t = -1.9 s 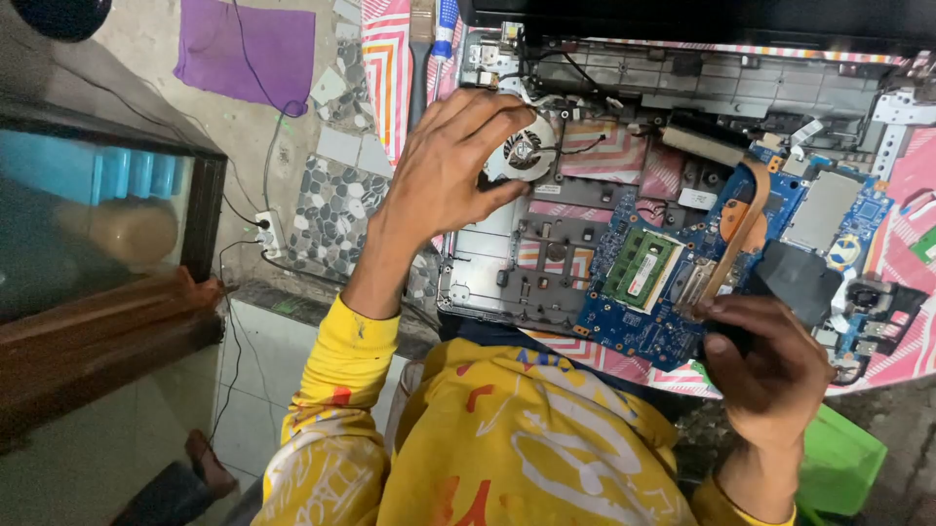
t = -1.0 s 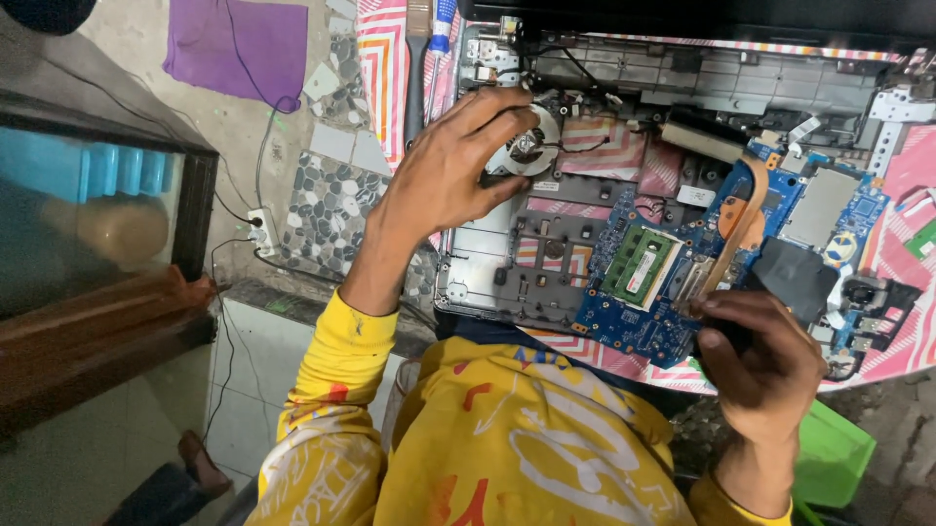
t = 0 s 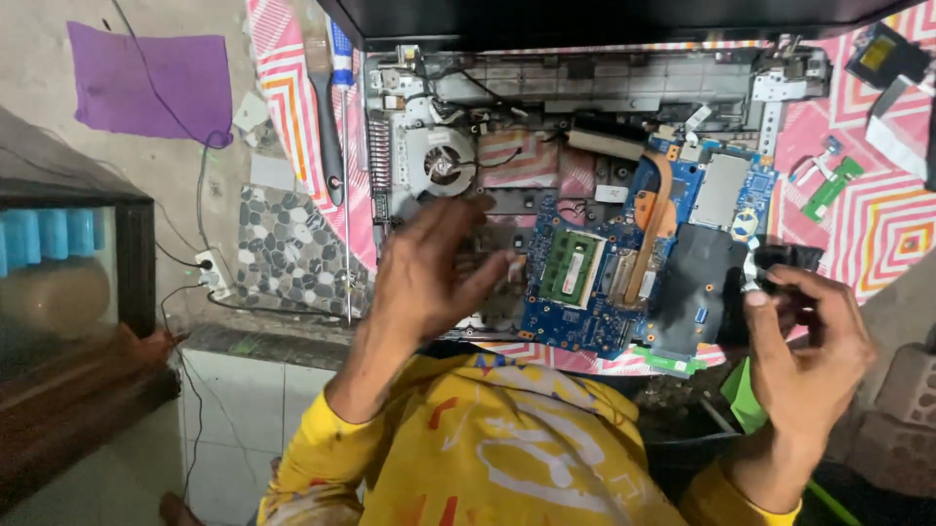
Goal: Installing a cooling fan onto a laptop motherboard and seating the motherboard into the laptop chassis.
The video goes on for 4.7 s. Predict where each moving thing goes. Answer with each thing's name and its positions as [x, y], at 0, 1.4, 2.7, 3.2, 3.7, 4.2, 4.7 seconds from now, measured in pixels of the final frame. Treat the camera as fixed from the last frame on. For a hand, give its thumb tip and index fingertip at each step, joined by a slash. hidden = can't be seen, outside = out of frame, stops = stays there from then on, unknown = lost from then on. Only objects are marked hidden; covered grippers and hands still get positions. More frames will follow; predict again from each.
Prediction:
blue laptop motherboard with copper heat pipe: [651, 248] [636, 263] [641, 253] [636, 249] [668, 257] [723, 182] [687, 198]
left hand: [507, 253]/[487, 207] [431, 224]/[391, 174] [416, 212]/[369, 131] [365, 183]/[320, 137] [405, 242]/[375, 205] [413, 352]/[431, 287] [474, 312]/[472, 278]
right hand: [756, 297]/[778, 270] [761, 250]/[748, 250] [773, 251]/[752, 249] [766, 245]/[751, 251] [795, 252]/[777, 225] [909, 371]/[891, 374] [841, 259]/[815, 239]

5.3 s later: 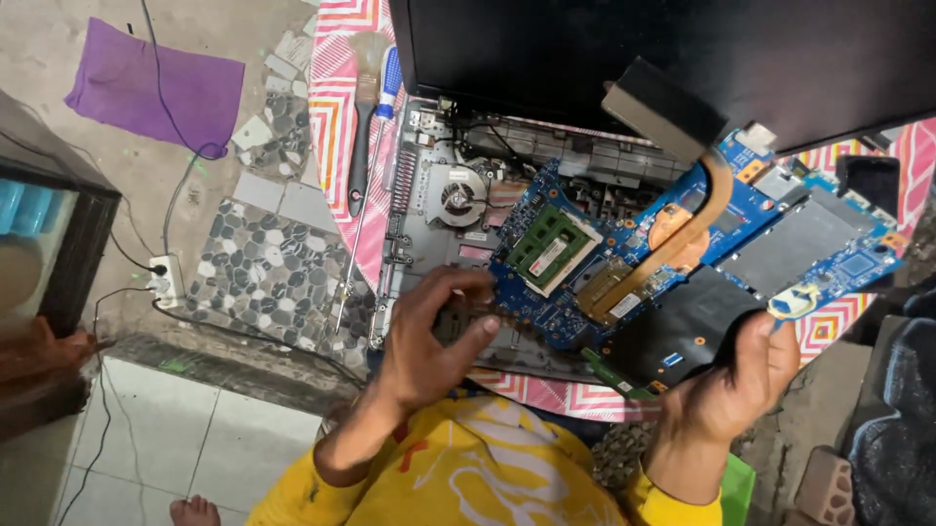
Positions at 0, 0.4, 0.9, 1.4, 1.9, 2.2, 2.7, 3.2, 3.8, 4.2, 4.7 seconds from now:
silver laptop cooling fan: [458, 197] [458, 197] [458, 197] [458, 197] [458, 197] [458, 197] [458, 197] [458, 197] [467, 202] [603, 273] [583, 342]
blue laptop motherboard with copper heat pipe: [680, 256] [624, 265] [533, 269] [541, 278] [684, 278] [529, 342] [513, 317] [339, 273] [322, 257] [365, 276] [458, 282]
left hand: [489, 328]/[490, 283] [537, 432]/[536, 372] [574, 502]/[588, 491] [572, 486]/[610, 470] [518, 391]/[544, 318] [428, 421]/[463, 319] [404, 393]/[401, 400] [314, 394]/[296, 398] [234, 361]/[220, 342] [238, 316]/[238, 308] [380, 227]/[396, 200]
right hand: [768, 321]/[741, 321] [717, 326]/[688, 314] [608, 340]/[589, 328] [618, 336]/[599, 352] [802, 409]/[802, 409] [571, 441]/[554, 409] [617, 346]/[631, 319] [489, 257]/[471, 194] [466, 237]/[443, 171] [633, 292]/[589, 221] [589, 356]/[567, 290]

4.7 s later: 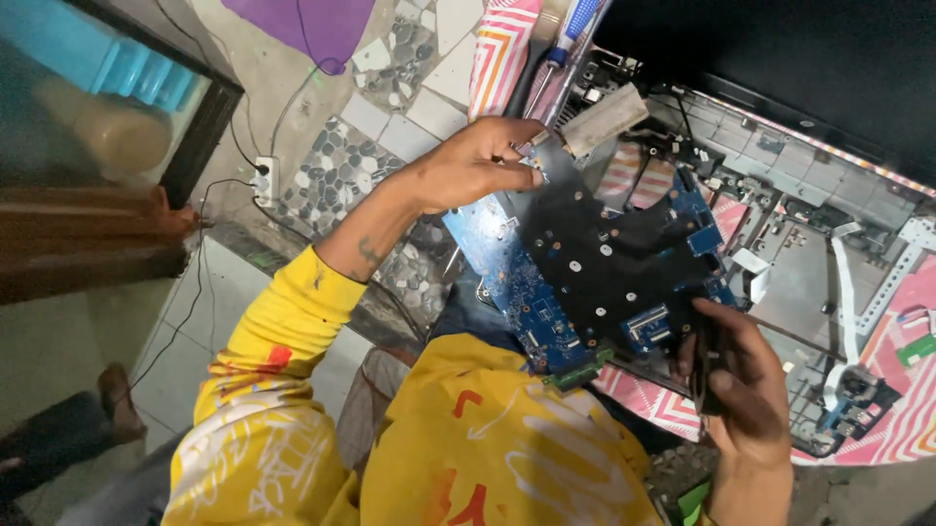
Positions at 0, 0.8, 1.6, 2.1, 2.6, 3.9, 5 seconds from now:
silver laptop cooling fan: [701, 362] [789, 325] [762, 301] [763, 307] [787, 313] [782, 296] [760, 281]
blue laptop motherboard with copper heat pipe: [592, 263] [633, 281] [619, 271] [622, 265] [621, 271] [631, 266] [621, 259]
left hand: [532, 183]/[554, 161] [537, 255]/[546, 222] [509, 267]/[518, 227] [514, 244]/[512, 211] [517, 245]/[521, 203] [529, 328]/[520, 267] [533, 296]/[521, 261]
right hand: [712, 378]/[697, 305] [786, 297]/[776, 246] [738, 285]/[740, 236] [747, 299]/[754, 248] [764, 316]/[773, 254] [790, 280]/[795, 234] [725, 277]/[760, 212]

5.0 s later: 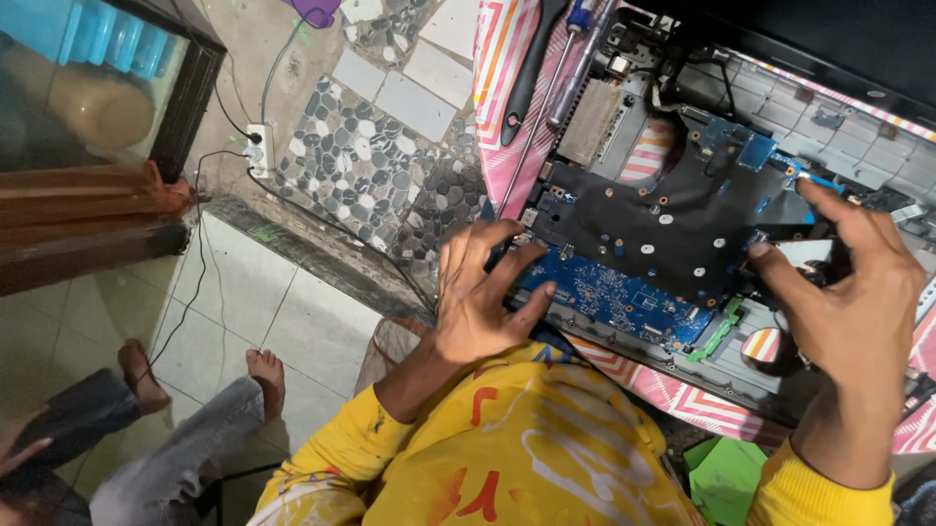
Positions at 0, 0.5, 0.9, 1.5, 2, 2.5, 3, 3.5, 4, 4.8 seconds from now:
silver laptop cooling fan: [801, 260] [815, 251] [680, 212] [629, 223] [650, 142] [671, 142] [741, 149] [642, 156] [617, 154] [628, 155]
blue laptop motherboard with copper heat pipe: [651, 241] [646, 239] [620, 246] [627, 252] stops
left hand: [553, 283]/[541, 247] [536, 259]/[534, 243] [529, 251]/[517, 214] [521, 242]/[506, 202] [515, 247]/[506, 213] stops
right hand: [764, 257]/[812, 184] [768, 257]/[797, 215] [680, 219]/[665, 175] [628, 227]/[617, 186] [684, 137]/[694, 97] [718, 129]/[727, 102] [785, 103]/[771, 93] [654, 151]/[682, 102] [632, 143]/[630, 100] [627, 200]/[658, 140]

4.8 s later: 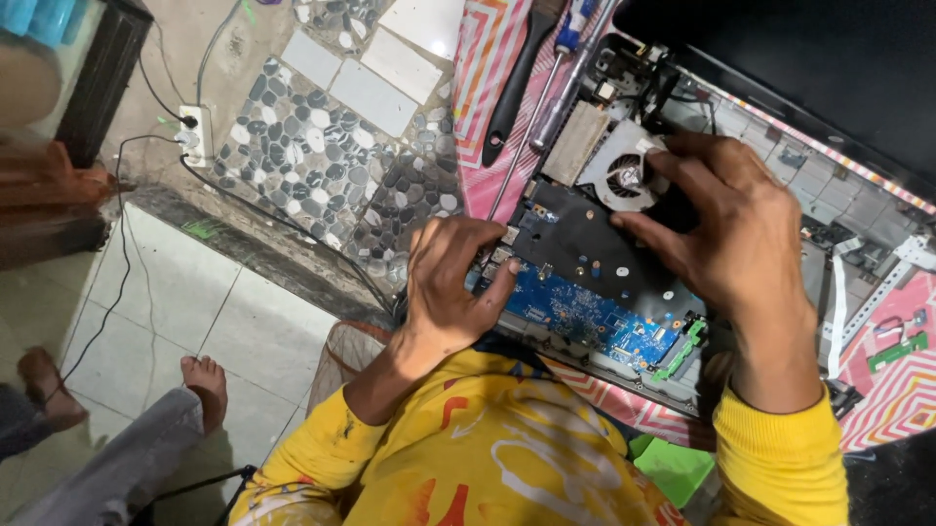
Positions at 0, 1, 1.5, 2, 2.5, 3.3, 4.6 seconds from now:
silver laptop cooling fan: [624, 171] [619, 163] [620, 163] [671, 244] [578, 226] [569, 211] [562, 209]
blue laptop motherboard with copper heat pipe: [619, 266] [617, 262] [616, 262] [645, 260] [660, 252] [649, 262] [636, 269]
left hand: [512, 263]/[503, 230] [515, 262]/[502, 230] [516, 260]/[503, 231] [593, 293]/[582, 221] [562, 234]/[563, 177] [556, 216]/[550, 164] [552, 206]/[548, 158]
right hand: [621, 216]/[655, 158] [614, 213]/[648, 171] [612, 212]/[643, 174] [666, 283]/[704, 255] [767, 232]/[810, 209] [772, 228]/[812, 223] [786, 198]/[797, 227]

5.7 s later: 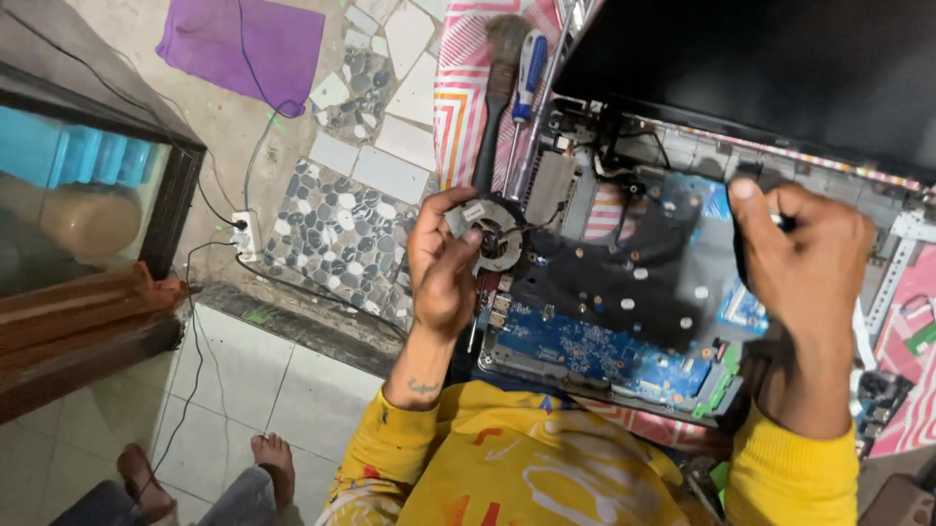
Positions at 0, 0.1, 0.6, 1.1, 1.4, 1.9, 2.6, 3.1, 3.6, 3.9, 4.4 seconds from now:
silver laptop cooling fan: [488, 234] [486, 235] [468, 213] [603, 312] [613, 396] [594, 414] [621, 384] [604, 333] [579, 323] [577, 329] [568, 344]
blue laptop motherboard with copper heat pipe: [622, 289] [632, 286] [665, 308] [714, 411] [720, 435] [673, 401] [714, 294] [670, 265] [657, 251] stops
left hand: [482, 244]/[473, 192] [480, 245]/[473, 193] [458, 226]/[439, 173] [590, 332]/[604, 311] [572, 428]/[602, 413] [572, 450]/[592, 430] [599, 426]/[620, 416] [588, 369]/[607, 355] [560, 354]/[581, 342] [564, 360]/[580, 349] [560, 378]/[573, 363]
right hand: [741, 185]/[762, 237] [749, 183]/[763, 232] [821, 247]/[846, 287] [814, 425]/[838, 437] [785, 507]/[801, 503] [744, 499]/[726, 462] [770, 374]/[749, 343] [700, 326]/[680, 313] [674, 363]/[664, 309] [675, 366]/[668, 311] [656, 352]/[664, 340]

